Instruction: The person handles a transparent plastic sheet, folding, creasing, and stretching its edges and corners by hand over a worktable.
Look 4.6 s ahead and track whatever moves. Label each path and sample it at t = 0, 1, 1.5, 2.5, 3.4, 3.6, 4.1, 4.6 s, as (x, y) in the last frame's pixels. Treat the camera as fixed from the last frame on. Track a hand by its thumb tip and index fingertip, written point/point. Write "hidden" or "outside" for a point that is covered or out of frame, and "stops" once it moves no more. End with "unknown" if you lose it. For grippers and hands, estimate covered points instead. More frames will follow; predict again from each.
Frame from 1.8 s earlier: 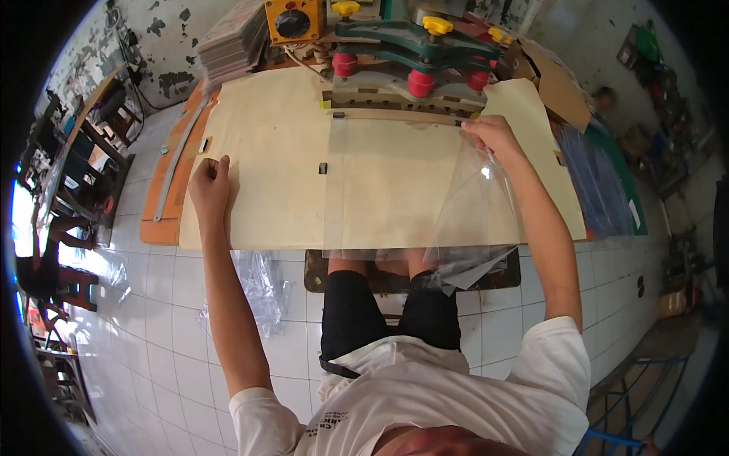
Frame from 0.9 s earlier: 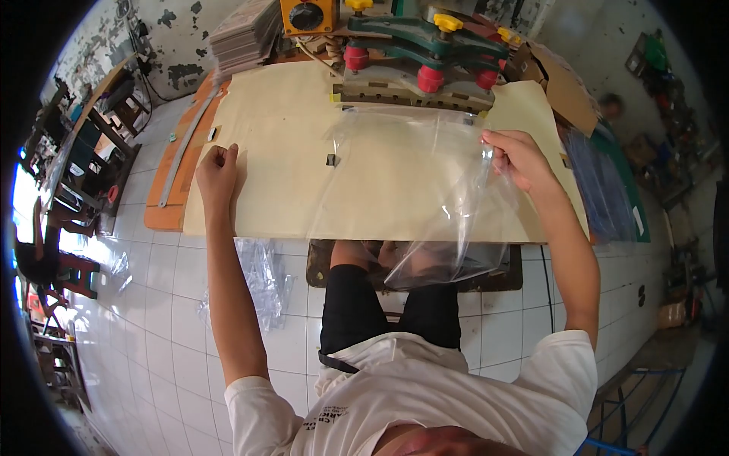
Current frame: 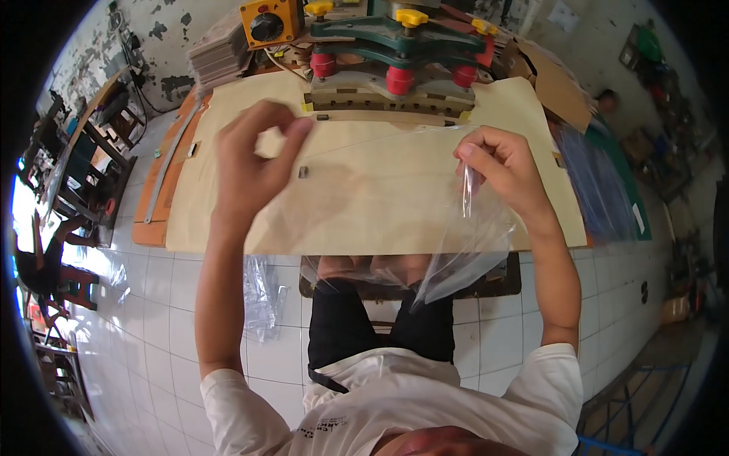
transparent plastic sheet: (393, 211) (399, 183) (399, 189) (407, 181) (405, 165) (404, 171) (410, 181) (392, 193)
left hand: (307, 121)/(293, 123) (398, 143)/(393, 147) (396, 152)/(392, 156) (381, 135)/(376, 139) (347, 84)/(344, 90) (346, 81)/(345, 85) (359, 91)/(358, 96) (383, 120)/(381, 121)
right hand: (467, 146)/(463, 156) (431, 148)/(436, 163) (428, 150)/(438, 168) (464, 140)/(466, 145) (502, 140)/(502, 144) (501, 142)/(502, 144) (400, 263)/(369, 251) (433, 157)/(419, 139)

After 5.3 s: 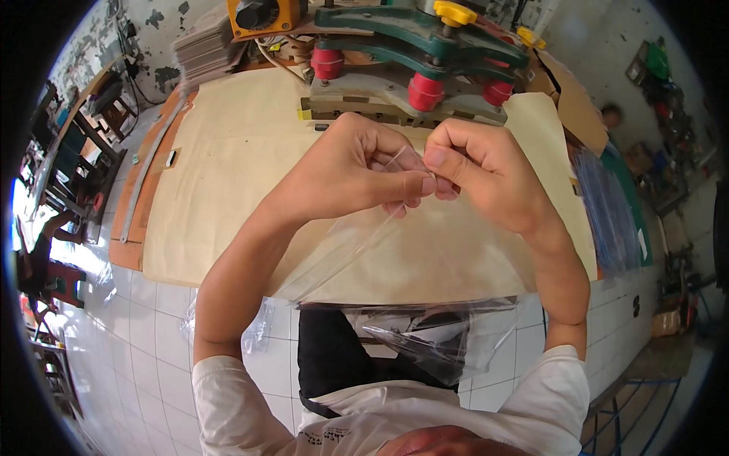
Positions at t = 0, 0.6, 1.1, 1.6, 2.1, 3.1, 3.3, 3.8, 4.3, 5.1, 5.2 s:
transparent plastic sheet: (410, 268) (412, 268) (413, 274) (405, 277) (404, 281) (409, 289) (407, 287) (404, 298) (415, 308) (441, 297) (439, 294)
left hand: (431, 184)/(422, 189) (430, 188)/(417, 190) (426, 196)/(419, 202) (431, 203)/(417, 210) (428, 205)/(416, 210) (426, 204)/(416, 205) (420, 202)/(410, 203) (354, 201)/(343, 202) (277, 206)/(278, 206) (298, 205)/(302, 211) (300, 204)/(303, 210)
right hand: (429, 153)/(434, 170) (450, 158)/(447, 162) (447, 183)/(449, 176) (446, 167)/(442, 160) (436, 168)/(430, 176) (443, 205)/(434, 209) (455, 220)/(445, 226) (501, 277)/(496, 276) (545, 273)/(534, 276) (552, 252)/(546, 245) (552, 247)/(545, 240)

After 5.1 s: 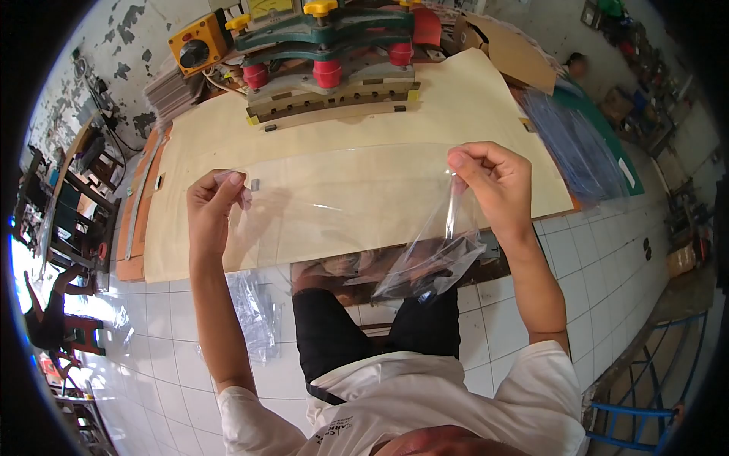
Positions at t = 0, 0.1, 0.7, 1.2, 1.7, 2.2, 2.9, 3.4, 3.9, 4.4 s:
transparent plastic sheet: (355, 222) (355, 221) (346, 215) (353, 214) (351, 207) (346, 218) (333, 215) (326, 209) (322, 208) (319, 208)
left hand: (236, 175)/(243, 181) (239, 175)/(245, 181) (235, 176)/(241, 178) (250, 182)/(263, 186) (246, 174)/(259, 181) (264, 170)/(272, 175) (260, 173)/(267, 176) (259, 173)/(265, 176) unknown
right hand: (454, 157)/(451, 156) (453, 153)/(450, 152) (446, 144)/(435, 144) (487, 139)/(475, 136) (485, 142)/(469, 142) (575, 212)/(564, 189) unknown

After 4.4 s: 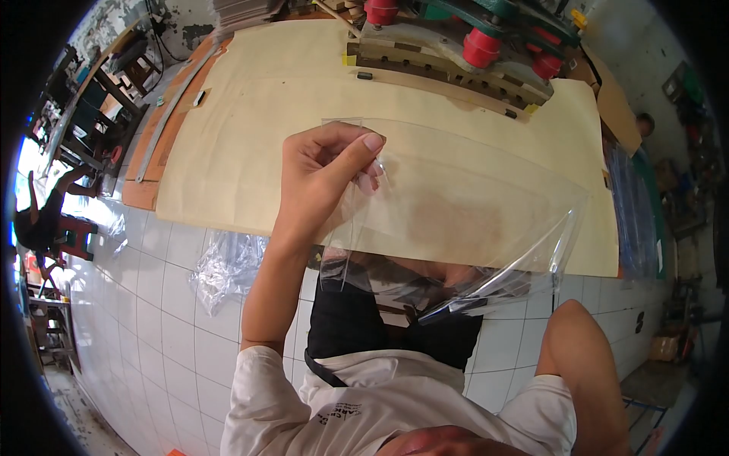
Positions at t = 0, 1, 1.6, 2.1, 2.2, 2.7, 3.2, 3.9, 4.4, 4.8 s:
transparent plastic sheet: (447, 217) (459, 228) (472, 248) (473, 261) (476, 264) (469, 249) (461, 247) (461, 297) (466, 309) (484, 311)
left hand: (377, 140)/(379, 146) (374, 138)/(379, 144) (356, 163)/(363, 169) (332, 198)/(331, 171) (311, 189)/(298, 158) outside outside (520, 242)/(522, 223) (517, 243)/(511, 239) (497, 241)/(488, 238)

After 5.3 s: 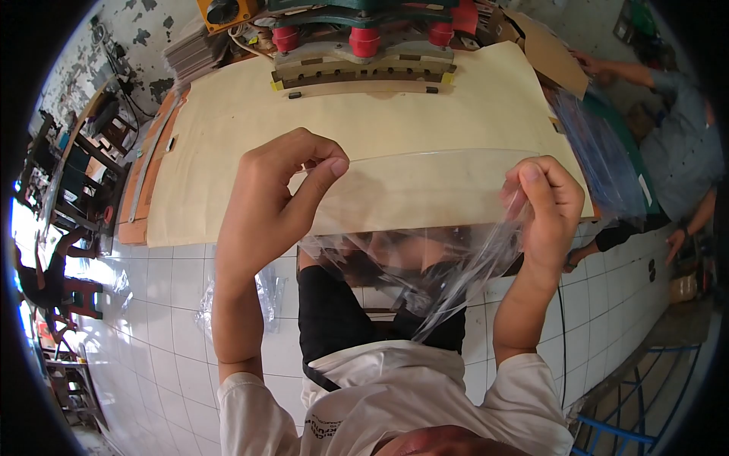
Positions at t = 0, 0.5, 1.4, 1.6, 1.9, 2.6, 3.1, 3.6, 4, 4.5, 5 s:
transparent plastic sheet: (404, 234) (417, 228) (412, 218) (411, 214) (410, 209) (399, 217) (393, 216) (398, 224) (401, 226) (398, 229) (376, 262)
left hand: (339, 165)/(334, 160) (318, 159)/(311, 155) (300, 146)/(304, 156) (309, 151)/(319, 159) (298, 147)/(316, 160) (277, 148)/(295, 177) (268, 152)/(289, 177) (274, 173)/(299, 203) (278, 173)/(301, 203) (299, 176)/(310, 191) (346, 206)/(345, 219)
right hand: (527, 167)/(511, 178) (557, 165)/(539, 177) (563, 162)/(546, 172) (567, 163)/(551, 173) (566, 164)/(550, 172) (561, 162)/(544, 172) (560, 162)/(543, 171) (550, 157)/(537, 169) (551, 157)/(538, 170) (542, 166)/(530, 180) (494, 159)/(495, 145)

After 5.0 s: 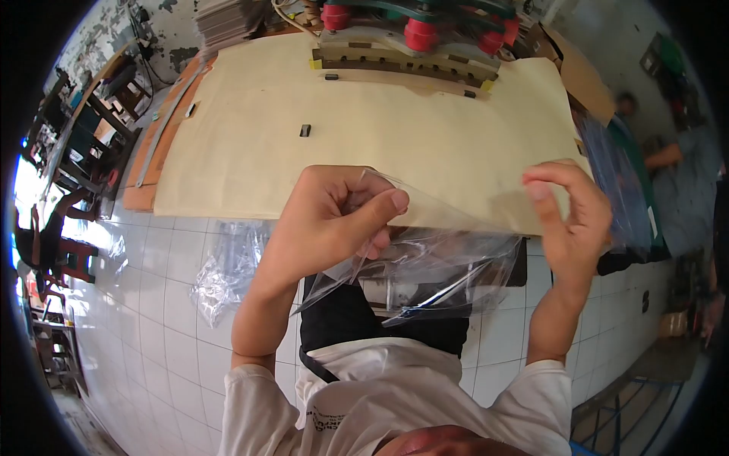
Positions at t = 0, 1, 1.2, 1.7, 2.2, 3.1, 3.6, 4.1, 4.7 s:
transparent plastic sheet: (421, 260) (409, 277) (411, 278) (406, 275) (406, 274) (403, 269) (402, 268) (402, 272) (403, 279)
left hand: (399, 198)/(393, 212) (419, 232)/(418, 239) (420, 232)/(419, 240) (418, 230)/(417, 237) (422, 227)/(419, 237) (420, 223)/(415, 232) (416, 222)/(411, 231) (419, 229)/(413, 240) (423, 238)/(415, 244)
right hand: (547, 175)/(548, 162) (429, 198)/(426, 223) (431, 203)/(428, 224) (430, 214)/(431, 212) (435, 208)/(439, 208) (427, 199)/(431, 202) (433, 190)/(429, 190) (422, 200)/(427, 202) (422, 195)/(420, 212)

